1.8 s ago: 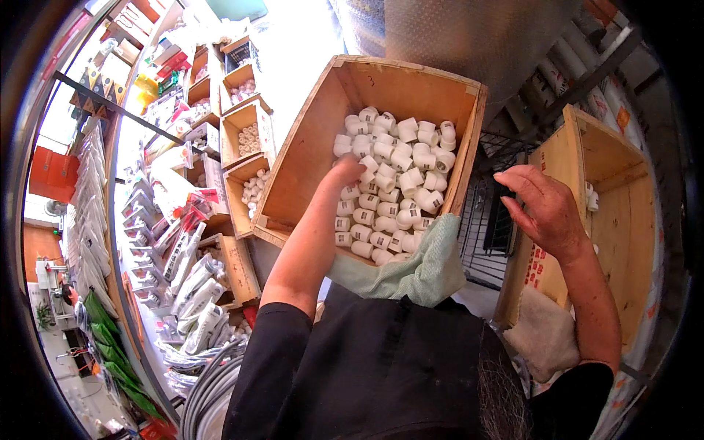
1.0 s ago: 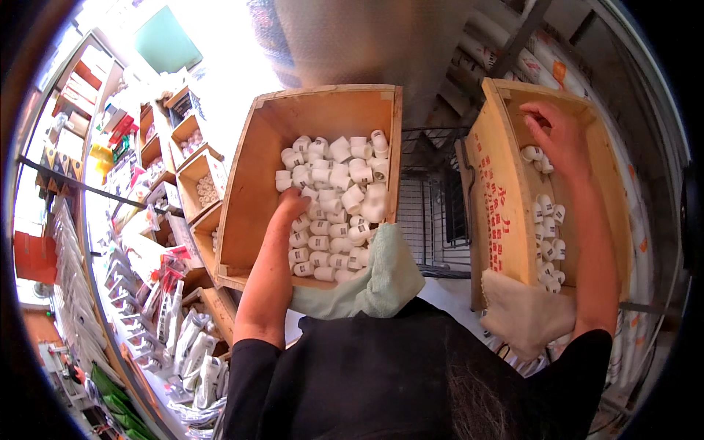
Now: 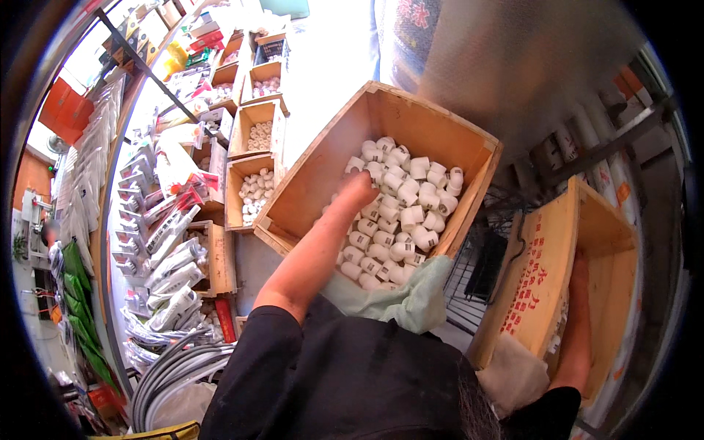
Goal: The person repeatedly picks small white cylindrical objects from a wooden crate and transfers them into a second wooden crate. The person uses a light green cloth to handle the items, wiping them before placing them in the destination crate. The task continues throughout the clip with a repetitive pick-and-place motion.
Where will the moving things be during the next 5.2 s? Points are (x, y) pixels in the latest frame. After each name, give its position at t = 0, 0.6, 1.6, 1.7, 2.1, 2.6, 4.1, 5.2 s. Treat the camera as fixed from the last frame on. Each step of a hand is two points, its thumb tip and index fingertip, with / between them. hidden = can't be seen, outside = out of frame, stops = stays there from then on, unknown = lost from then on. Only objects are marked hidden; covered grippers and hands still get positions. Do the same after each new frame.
white plastic pipe elbow: hidden hidden (517, 225) (494, 228) (482, 235) (476, 226) (355, 186) hidden
left hand: (378, 192)/(367, 179) (378, 188)/(369, 179) (438, 212)/(444, 216) (443, 219)/(452, 222) (465, 239)/(471, 237) (466, 230)/(470, 231) (352, 185)/(349, 180) (367, 174)/(356, 161)
right hand: (567, 258)/(574, 244) (566, 260)/(574, 255) (521, 249)/(533, 221) (500, 250)/(507, 225) (490, 258)/(487, 236) (486, 257)/(473, 243) (498, 247)/(496, 228) (571, 271)/(580, 259)

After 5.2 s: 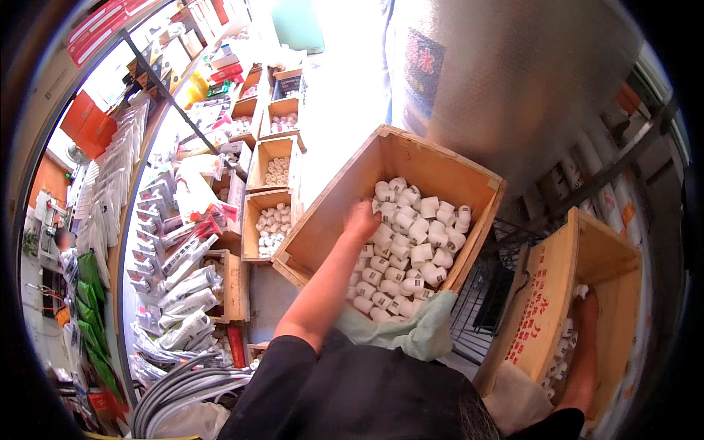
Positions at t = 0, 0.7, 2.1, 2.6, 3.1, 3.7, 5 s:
white plastic pipe elbow: hidden (594, 254) (477, 274) (354, 255) (343, 242) (340, 238) hidden
left hand: (381, 214)/(371, 201) (390, 203)/(386, 194) (482, 274)/(485, 279) (354, 249)/(352, 253) (344, 248)/(344, 252) (336, 243)/(332, 247) (370, 225)/(367, 219)
right hand: (581, 298)/(589, 286) (599, 265)/(605, 245) (507, 299)/(501, 281) (541, 319)/(540, 299) (565, 315)/(568, 296) (560, 339)/(564, 326) (590, 298)/(597, 282)

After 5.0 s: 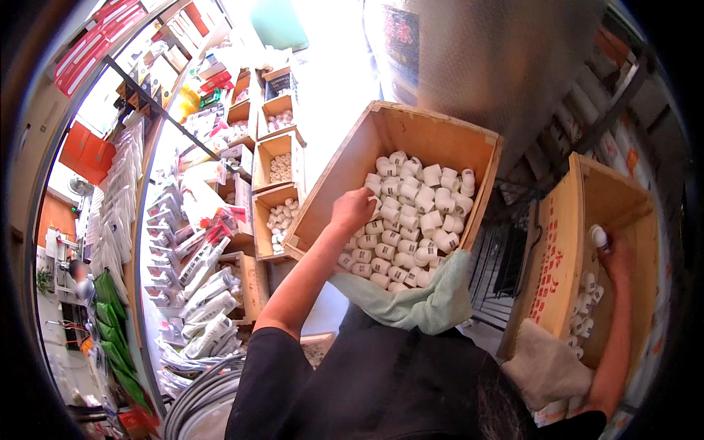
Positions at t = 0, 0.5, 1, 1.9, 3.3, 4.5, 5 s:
white plastic pipe elbow: (598, 236) (582, 215) (548, 245) (381, 234) (374, 227) stops
left hand: (375, 200)/(370, 195) (499, 240)/(504, 227) (540, 243)/(542, 252) (384, 232)/(374, 235) (373, 225)/(360, 215) (431, 242)/(423, 229) (461, 283)/(452, 243)
right hand: (605, 248)/(610, 231) (595, 245)/(600, 213) (564, 269)/(561, 253) (555, 266)/(547, 248) (550, 267)/(546, 254) (556, 260)/(547, 242) (566, 259)/(549, 239)

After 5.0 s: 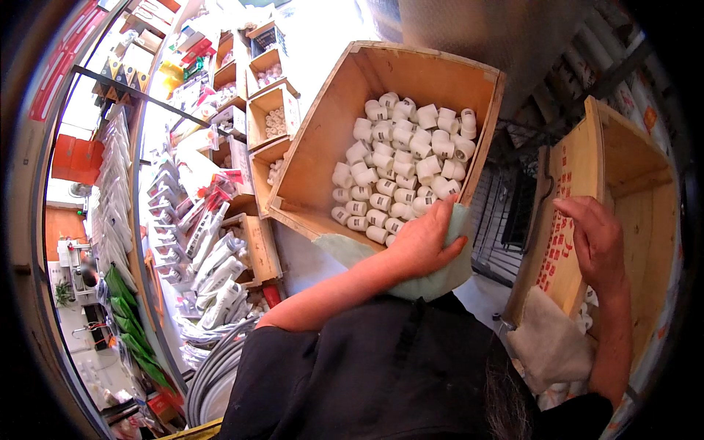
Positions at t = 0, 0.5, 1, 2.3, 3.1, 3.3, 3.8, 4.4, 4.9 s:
white plastic pipe elbow: hidden hidden hidden (599, 243) (618, 213) (634, 181) (513, 195) (462, 198) (427, 169)
left hand: (462, 240)/(451, 194) (464, 242)/(454, 195) (466, 246)/(456, 198) (455, 241)/(443, 194) (470, 232)/(456, 186) (465, 223)/(455, 184) (458, 216)/(458, 197) (452, 204)/(461, 199) (415, 168)/(425, 169)
right hand: (582, 226)/(563, 200) (590, 229)/(570, 199) (591, 228)/(575, 200) (609, 243)/(614, 230) (622, 225)/(626, 207) (639, 201)/(645, 175) (537, 225)/(526, 188) (485, 223)/(462, 202) (486, 214)/(469, 194)

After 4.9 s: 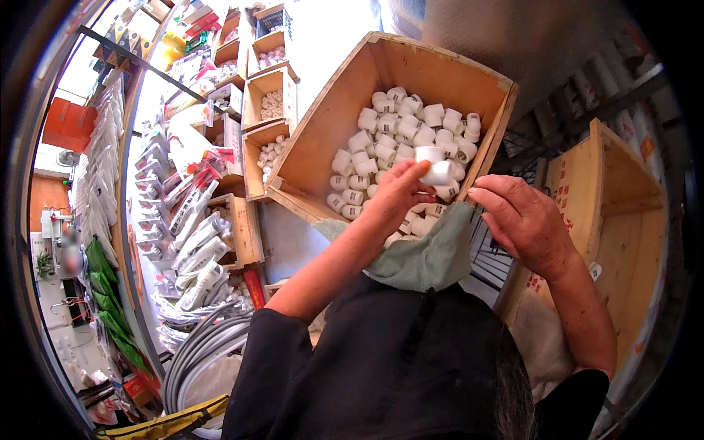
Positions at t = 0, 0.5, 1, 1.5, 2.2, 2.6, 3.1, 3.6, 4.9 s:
white plastic pipe elbow: (433, 165) (402, 181) (387, 180) (383, 175) hidden hidden hidden hidden (399, 176)
white plastic pipe elbow: hidden hidden hidden hidden hidden (590, 269) (591, 259) (626, 206) (543, 238)
left hand: (423, 162)/(431, 165) (402, 179)/(398, 181) (385, 180)/(382, 186) (376, 181)/(374, 192) (400, 189)/(384, 202) (404, 169)/(392, 181) (399, 150)/(395, 156) (409, 149)/(406, 153) (535, 236)/(540, 215)
right hand: (493, 213)/(481, 192) (498, 218)/(489, 198) (496, 217)/(489, 204) (493, 215)/(488, 202) (612, 241)/(617, 234) (594, 277)/(600, 263) (592, 271)/(598, 254) (628, 226)/(637, 205) (539, 278)/(539, 263)

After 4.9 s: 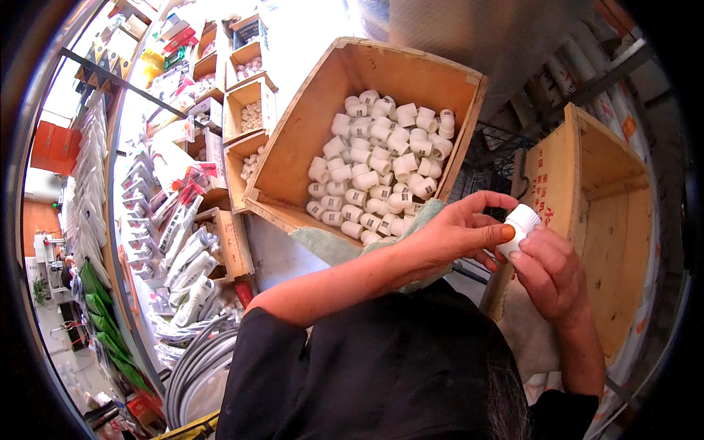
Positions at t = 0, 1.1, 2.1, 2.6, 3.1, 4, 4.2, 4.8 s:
white plastic pipe elbow: (518, 230) (385, 187) stops
white plastic pipe elbow: hidden hidden (555, 248) (578, 221) (606, 180) (493, 234) (455, 206) (314, 204)
left hand: (509, 229)/(515, 207) (381, 191)/(377, 173) (377, 177)/(374, 164) (379, 155)/(379, 148) (387, 148)/(388, 142) (492, 232)/(503, 214) (452, 208)/(454, 182) (309, 202)/(314, 192)
right hand: (519, 271)/(516, 256) (562, 240)/(570, 225) (557, 252)/(562, 238) (559, 250)/(565, 236) (609, 200)/(617, 169) (510, 260)/(504, 246) (514, 253)/(511, 235) (519, 247)/(514, 229)

